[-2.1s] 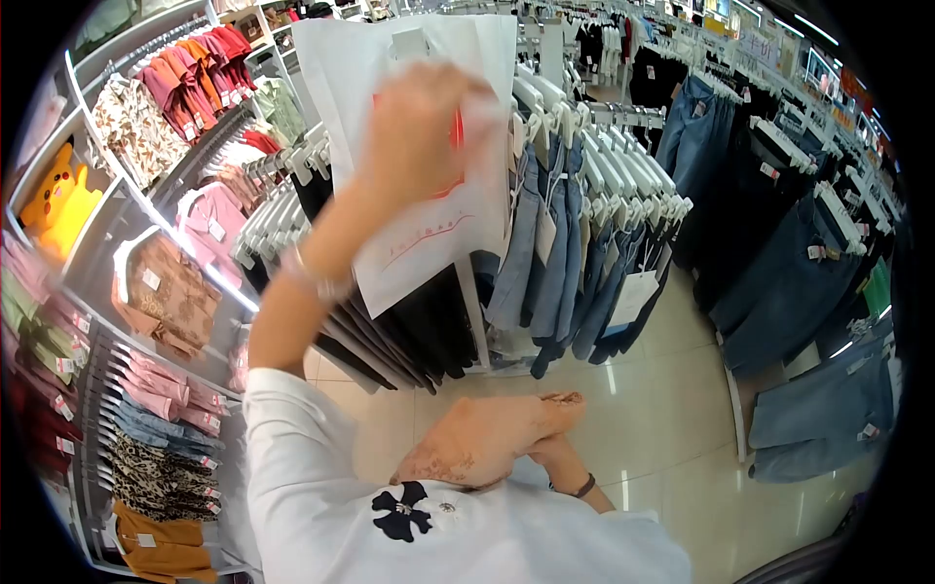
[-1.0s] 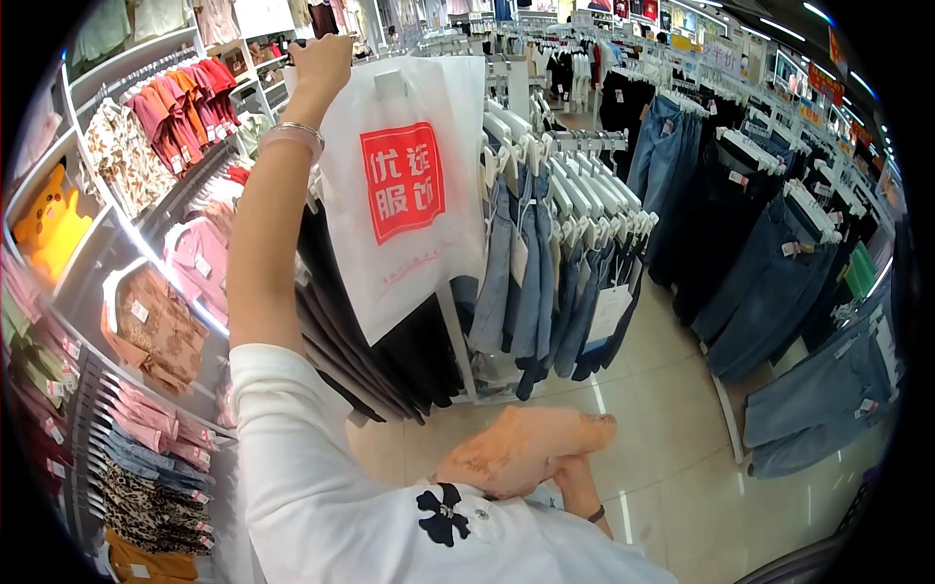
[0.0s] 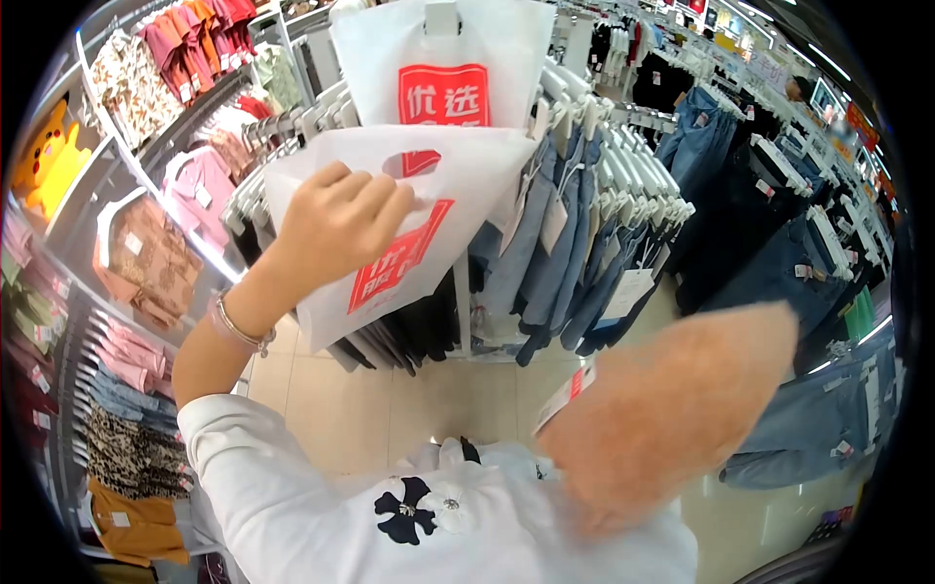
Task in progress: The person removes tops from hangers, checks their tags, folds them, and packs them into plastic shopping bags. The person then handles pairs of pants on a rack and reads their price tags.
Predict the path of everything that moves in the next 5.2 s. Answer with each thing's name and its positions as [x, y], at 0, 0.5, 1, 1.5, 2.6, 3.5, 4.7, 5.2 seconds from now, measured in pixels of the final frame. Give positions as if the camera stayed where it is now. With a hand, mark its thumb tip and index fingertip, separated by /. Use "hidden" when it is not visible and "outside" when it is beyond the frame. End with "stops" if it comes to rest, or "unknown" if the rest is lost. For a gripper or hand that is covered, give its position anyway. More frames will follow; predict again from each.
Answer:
peach patterned top: [665, 416] [489, 296] hidden hidden hidden hidden hidden hidden
white shopping bag with red logo: [402, 245] [340, 322] [488, 433] [478, 375] [538, 404] [500, 367] [460, 335] [489, 322]
left hand: [414, 206]/[389, 201] [406, 390]/[403, 389] [458, 426]/[462, 431] [430, 345]/[427, 347] [416, 364]/[417, 353] [225, 338]/[244, 311] [429, 269]/[408, 255] [398, 177]/[373, 168]
right hand: [647, 357]/[671, 297] [532, 280]/[556, 219] [466, 446]/[440, 419] [532, 402]/[530, 405] [657, 385]/[670, 376] [731, 294]/[722, 287] [527, 318]/[510, 237] [554, 276]/[547, 281]

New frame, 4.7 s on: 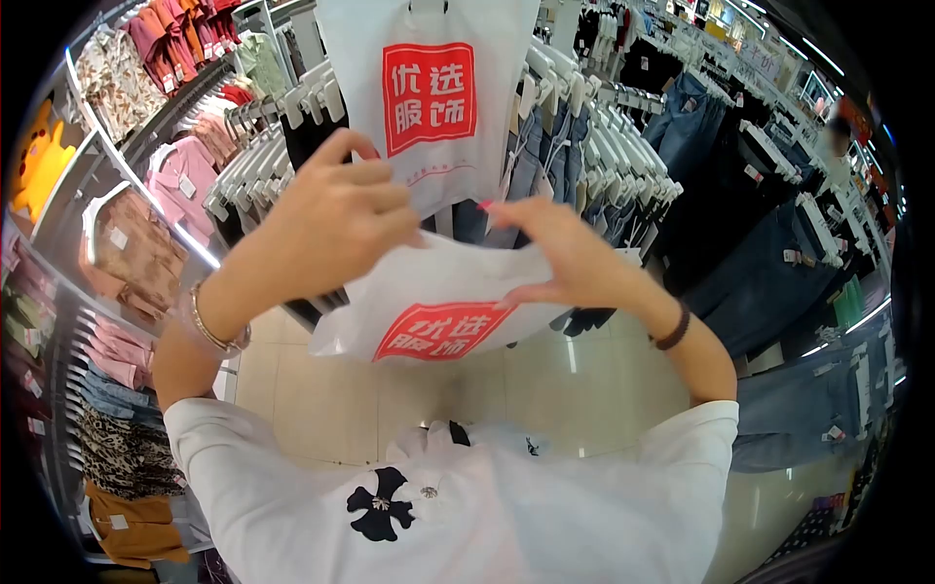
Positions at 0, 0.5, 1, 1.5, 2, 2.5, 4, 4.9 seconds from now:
white shopping bag with red logo: [446, 310] [477, 294] [580, 324] [571, 357] [563, 299] [444, 108] outside hidden
white shopping bag with red logo: [430, 95] [430, 95] [423, 100] [424, 88] [368, 177] [242, 403] [416, 124] [458, 113]
left hand: [413, 241]/[391, 226] [381, 147]/[355, 139] outside outside [299, 147]/[295, 140] [194, 409]/[190, 396] outside [338, 22]/[333, 5]
right hand: [515, 294]/[496, 210] [542, 248]/[535, 254] [644, 340]/[636, 322] [660, 348]/[643, 332] [618, 261]/[611, 242] outside [458, 21]/outside [491, 11]/[494, 4]

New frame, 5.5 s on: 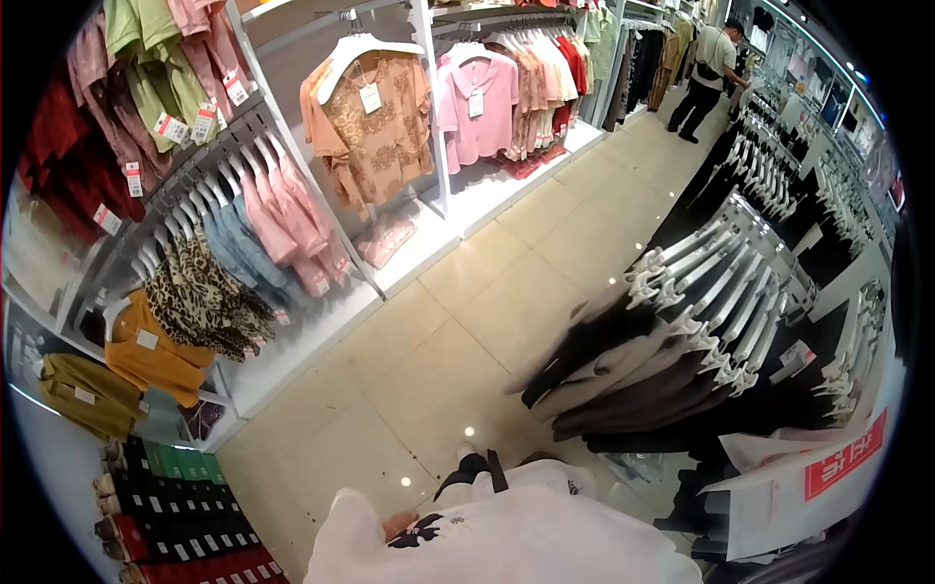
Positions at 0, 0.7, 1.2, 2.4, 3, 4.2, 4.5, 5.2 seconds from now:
pink collared top: [476, 108] [476, 108] [476, 108] [476, 108] [476, 108] [493, 83] [489, 83] [494, 54]
left hand: [413, 507]/[404, 506] [380, 456]/[390, 458] [394, 326]/[394, 335] [478, 172]/[472, 182] [519, 150]/[515, 159] [471, 100]/[465, 107] [497, 100]/[475, 97] [512, 86]/[492, 82]
right hand: [589, 429]/[588, 423] [504, 358]/[512, 359] [479, 257]/[487, 264] [525, 163]/[529, 169] [513, 64]/[513, 57] [524, 71]/[519, 71] [522, 74]/[517, 74] [517, 79]/[511, 75]

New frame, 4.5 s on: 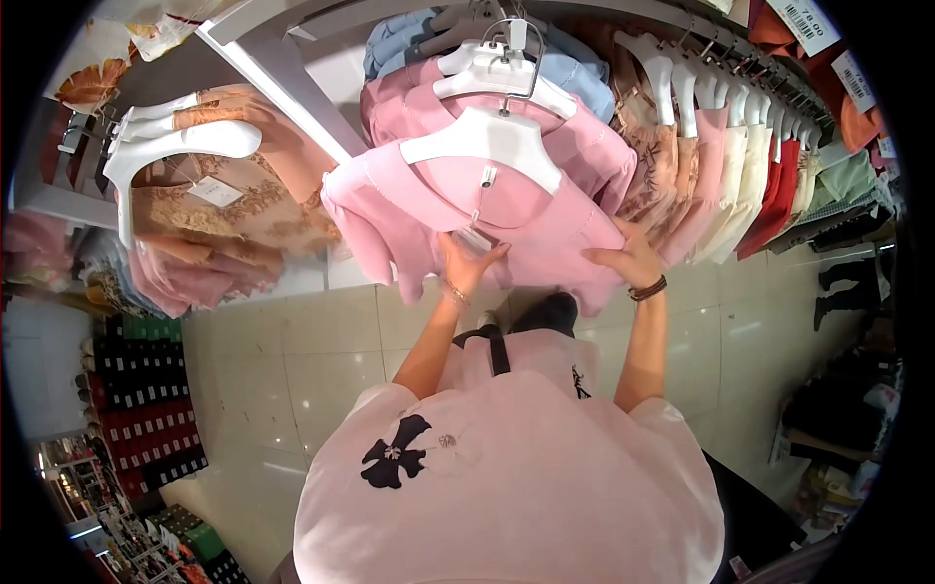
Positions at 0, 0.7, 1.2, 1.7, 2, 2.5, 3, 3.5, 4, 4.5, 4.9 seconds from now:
pink collared top: [482, 226] [486, 200] stops
left hand: [503, 246]/[456, 214] [498, 305]/[474, 244] [503, 313]/[475, 251] [501, 308]/[476, 253] [486, 295]/[466, 246] [495, 331]/[477, 256] [479, 331]/[472, 258] [474, 337]/[472, 257] [483, 343]/[477, 256] [480, 351]/[472, 250] [474, 345]/[465, 244]
right hand: [588, 254]/[588, 232] [522, 301]/[535, 261] [527, 314]/[526, 294] [498, 337]/[493, 312] [505, 322]/[491, 309] [525, 329]/[504, 309] [530, 339]/[508, 316] [532, 340]/[508, 317] [537, 338]/[512, 317] [534, 333]/[507, 311] [526, 329]/[497, 308]

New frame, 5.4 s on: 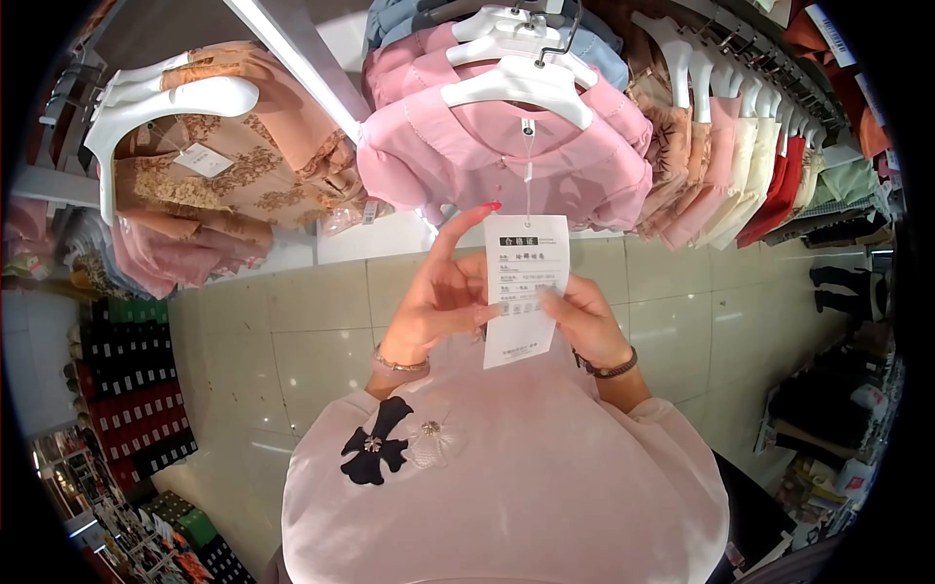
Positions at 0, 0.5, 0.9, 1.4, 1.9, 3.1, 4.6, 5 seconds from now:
pink collared top: [508, 164] [508, 164] [508, 164] [508, 164] [508, 164] [508, 164] [474, 187] [501, 256]
white plastic hanger: [522, 80] [522, 80] [522, 80] [522, 80] [522, 80] [522, 80] [536, 155] [522, 245]
left hand: [494, 315]/[483, 206] [507, 303]/[494, 217] [497, 281]/[497, 233] [492, 270]/[494, 236] [477, 270]/[473, 223] [533, 291]/[532, 257] [459, 217]/[373, 178] [384, 234]/[379, 202]
right hand: [545, 297]/[518, 272] [553, 286]/[521, 266] [562, 281]/[527, 267] [575, 276]/[530, 259] [557, 272]/[517, 254] [532, 269]/[520, 276] [569, 173]/[574, 145] [600, 245]/[603, 227]

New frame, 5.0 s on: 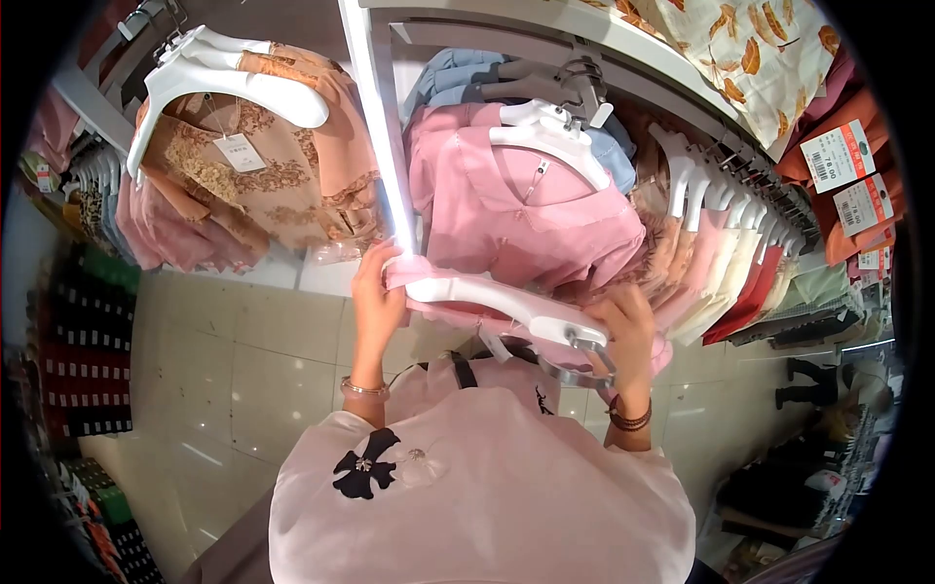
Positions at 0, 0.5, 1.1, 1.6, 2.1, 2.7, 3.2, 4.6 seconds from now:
pink collared top: [504, 321] [472, 335] [448, 331] [426, 315] [413, 336] [396, 350] [361, 365] [276, 544]
white plastic hanger: [533, 314] [535, 323] [497, 348] [565, 327] [568, 167] [539, 162] [538, 168] hidden
left hand: [398, 279]/[401, 249] [402, 276]/[412, 269] [402, 310]/[417, 291] [441, 333]/[441, 319] [400, 336]/[400, 320] [367, 340]/[361, 313] [315, 401]/[288, 375] outside
right hand: [588, 325]/[594, 311] [564, 348]/[580, 330] [557, 378]/[562, 344] [645, 323]/[652, 276] [578, 173]/[596, 169] [574, 186]/[608, 162] [427, 323]/[398, 296] [305, 525]/[293, 522]

